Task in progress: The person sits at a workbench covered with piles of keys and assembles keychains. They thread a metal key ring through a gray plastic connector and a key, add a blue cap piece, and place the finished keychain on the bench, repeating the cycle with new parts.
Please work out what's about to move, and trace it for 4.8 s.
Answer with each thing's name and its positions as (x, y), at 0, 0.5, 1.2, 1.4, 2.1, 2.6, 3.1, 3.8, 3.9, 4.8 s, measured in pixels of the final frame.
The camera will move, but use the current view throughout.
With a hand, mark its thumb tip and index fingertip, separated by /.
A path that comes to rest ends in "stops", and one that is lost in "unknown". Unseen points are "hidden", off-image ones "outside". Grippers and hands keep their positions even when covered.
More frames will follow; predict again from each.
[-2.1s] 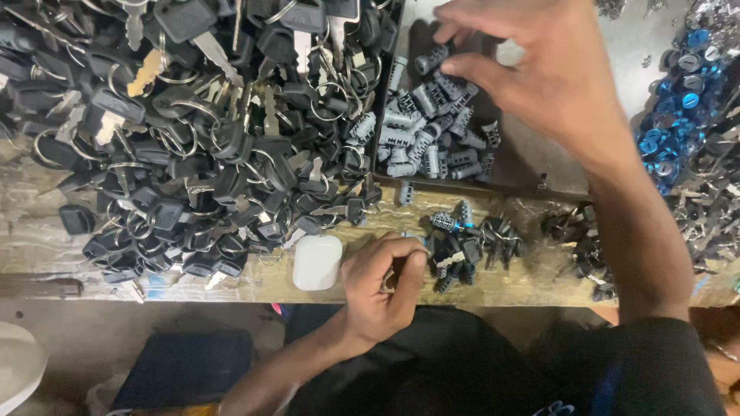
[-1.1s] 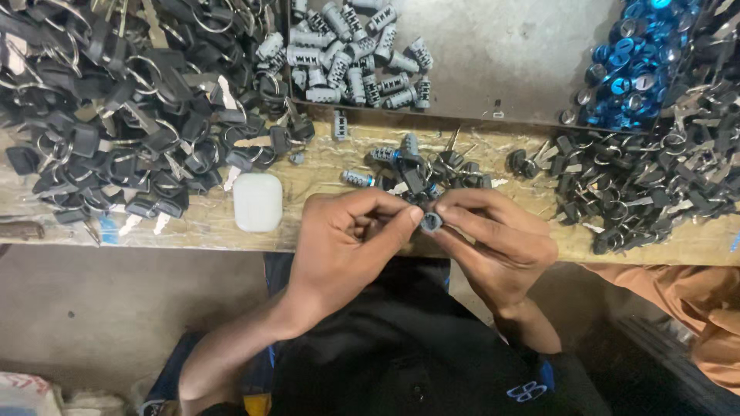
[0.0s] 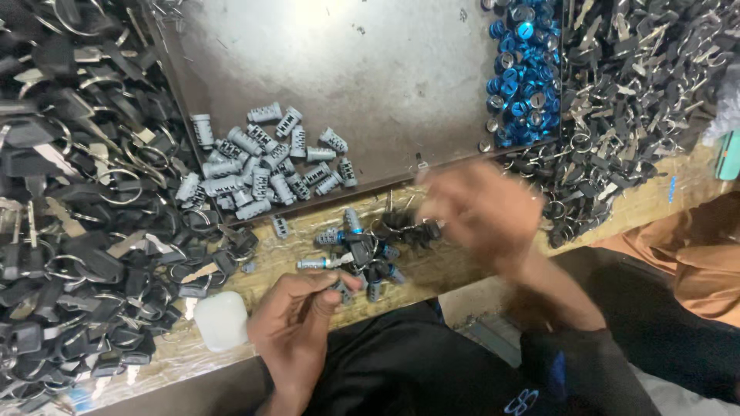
gray slotted lock cylinder: (342, 287) (328, 278) (300, 267) (319, 284) (382, 303) (342, 307) (301, 311) (302, 285) (296, 285) (305, 266)
blue metal cap: hidden hidden (454, 99) (441, 139) (389, 298) (348, 302) (308, 306) (311, 279) (305, 279) (315, 262)
bunch of black keys with gray and blue cylinders: (368, 246) (368, 246) (368, 246) (368, 246) (368, 246) (368, 246) (368, 246) (353, 253) (354, 252) (354, 272)
left hand: (334, 291)/(330, 283) (328, 276)/(317, 270) (303, 269)/(293, 262) (319, 283)/(308, 276) (388, 309)/(376, 305) (395, 329)/(396, 314) (310, 304)/(304, 293) (316, 279)/(304, 266) (314, 276)/(302, 262) (322, 267)/(316, 247)
right hand: (423, 218)/(423, 184) (489, 42)/(503, 33) (464, 111)/(458, 98) (473, 115)/(455, 96) (398, 298)/(399, 289) (385, 336)/(393, 313) (386, 256)/(383, 218) (356, 266)/(343, 242) (358, 256)/(347, 231) (358, 247)/(347, 239)

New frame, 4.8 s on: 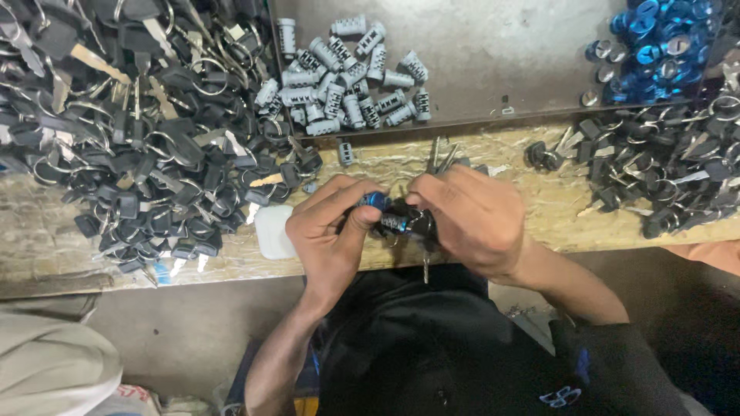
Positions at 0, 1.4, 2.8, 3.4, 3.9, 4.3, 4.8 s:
bunch of black keys with gray and blue cylinders: (416, 216) (433, 197) (422, 197) (484, 191) (466, 187) (457, 189) (455, 196)
left hand: (384, 206)/(381, 186) (386, 213)/(388, 195) (390, 221)/(372, 180) (599, 373)/(589, 296) outside outside outside
right hand: (424, 193)/(415, 180) (462, 200)/(457, 179) (503, 195)/(508, 147) (552, 208)/(564, 178) (511, 198)/(524, 177) (519, 178)/(532, 158) (525, 171)/(538, 158)

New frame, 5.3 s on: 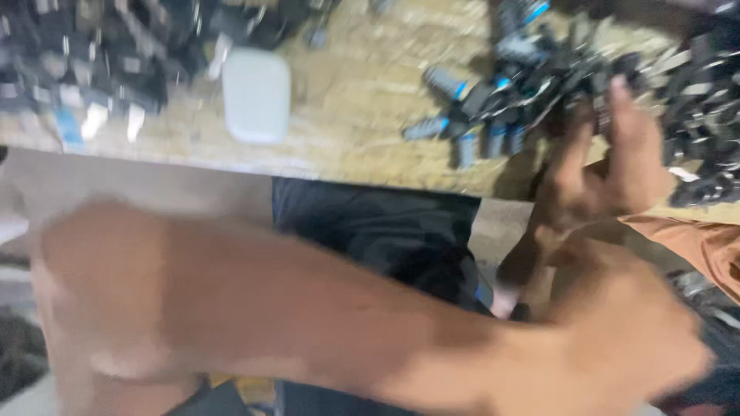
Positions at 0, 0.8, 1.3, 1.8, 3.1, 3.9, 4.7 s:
bunch of black keys with gray and blue cylinders: (515, 92) (528, 76) stops
left hand: (662, 306)/(685, 265) (418, 129)/(425, 121) (476, 151)/(490, 149) (426, 108)/(436, 97) (488, 148)/(484, 151) (472, 124)/(467, 118) (407, 145)/(406, 141)
right hand: (582, 109)/(610, 82) outside (552, 171)/(555, 143) outside (507, 162)/(506, 152) (496, 128)/(506, 110) outside

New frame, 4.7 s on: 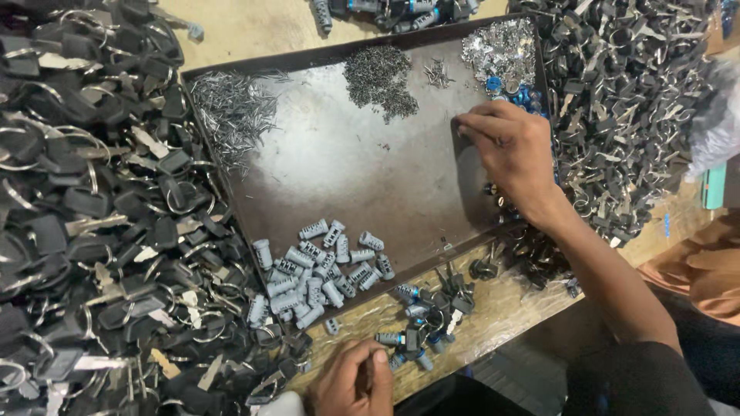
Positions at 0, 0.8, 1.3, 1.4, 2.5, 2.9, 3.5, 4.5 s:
gray slotted lock cylinder: hidden hidden hidden hidden hidden (360, 158) (416, 360) (415, 384)
left hand: (378, 351)/(377, 348) (349, 368)/(352, 362) (410, 333)/(417, 328) (417, 342)/(425, 337) (377, 336)/(384, 335) (383, 332)/(385, 337) (398, 369)/(406, 376) (409, 389)/(402, 395)
right hand: (466, 130)/(459, 114) (474, 287)/(482, 273) (431, 341)/(445, 337) (440, 346)/(452, 345) (399, 316)/(385, 303) (357, 184)/(332, 162) (425, 360)/(425, 346) (429, 380)/(424, 375)

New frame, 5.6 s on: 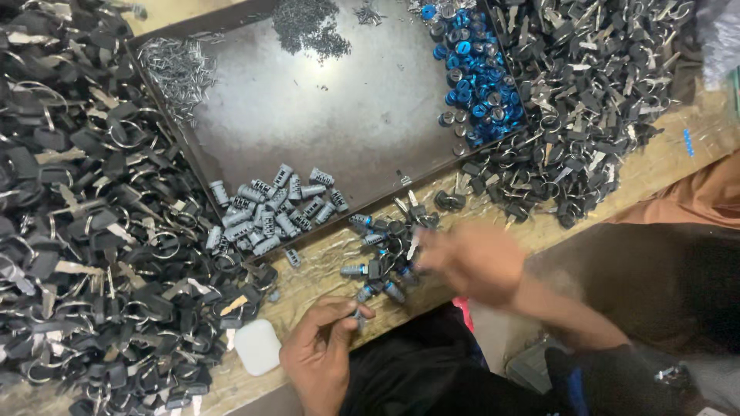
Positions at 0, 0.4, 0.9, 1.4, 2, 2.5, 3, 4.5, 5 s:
bunch of black keys with gray and blue cylinders: (386, 252) (386, 252) (386, 252) (386, 252) (386, 252) (386, 256) (408, 259) (382, 264) (382, 264)
gray slotted lock cylinder: (357, 314) (343, 303) (341, 299) (409, 318) (371, 310) (341, 304) (353, 291) (337, 270) (337, 269)
blue metal cap: hidden hidden (400, 119) (420, 311) (375, 304) (345, 299) (360, 289) (343, 266) (344, 265)
left hand: (353, 315)/(351, 309) (349, 304)/(342, 297) (346, 302)/(338, 295) (404, 325)/(397, 317) (419, 334)/(421, 324) (338, 302)/(338, 293) (356, 289)/(361, 283) (353, 264)/(348, 251) (351, 262)/(344, 253)
right hand: (421, 245)/(421, 230) (454, 114)/(454, 106) (406, 123)/(422, 119) (423, 313)/(425, 300) (412, 344)/(424, 325) (449, 241)/(429, 222) (465, 244)/(453, 243) outside unknown

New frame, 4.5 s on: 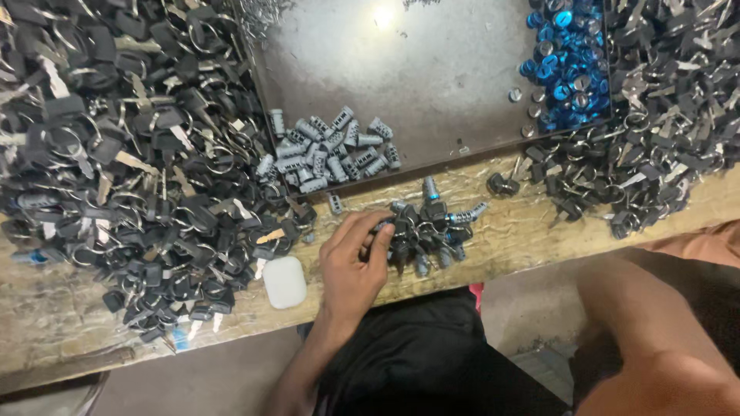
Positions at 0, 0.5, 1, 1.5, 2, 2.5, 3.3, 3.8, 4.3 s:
left hand: (390, 228)/(387, 214) (387, 225)/(382, 215) (385, 226)/(380, 215) (384, 234)/(379, 216) (351, 243)/(351, 233) (368, 245)/(373, 236) (373, 243)/(377, 237) (374, 244)/(378, 239) (380, 240)/(380, 238)

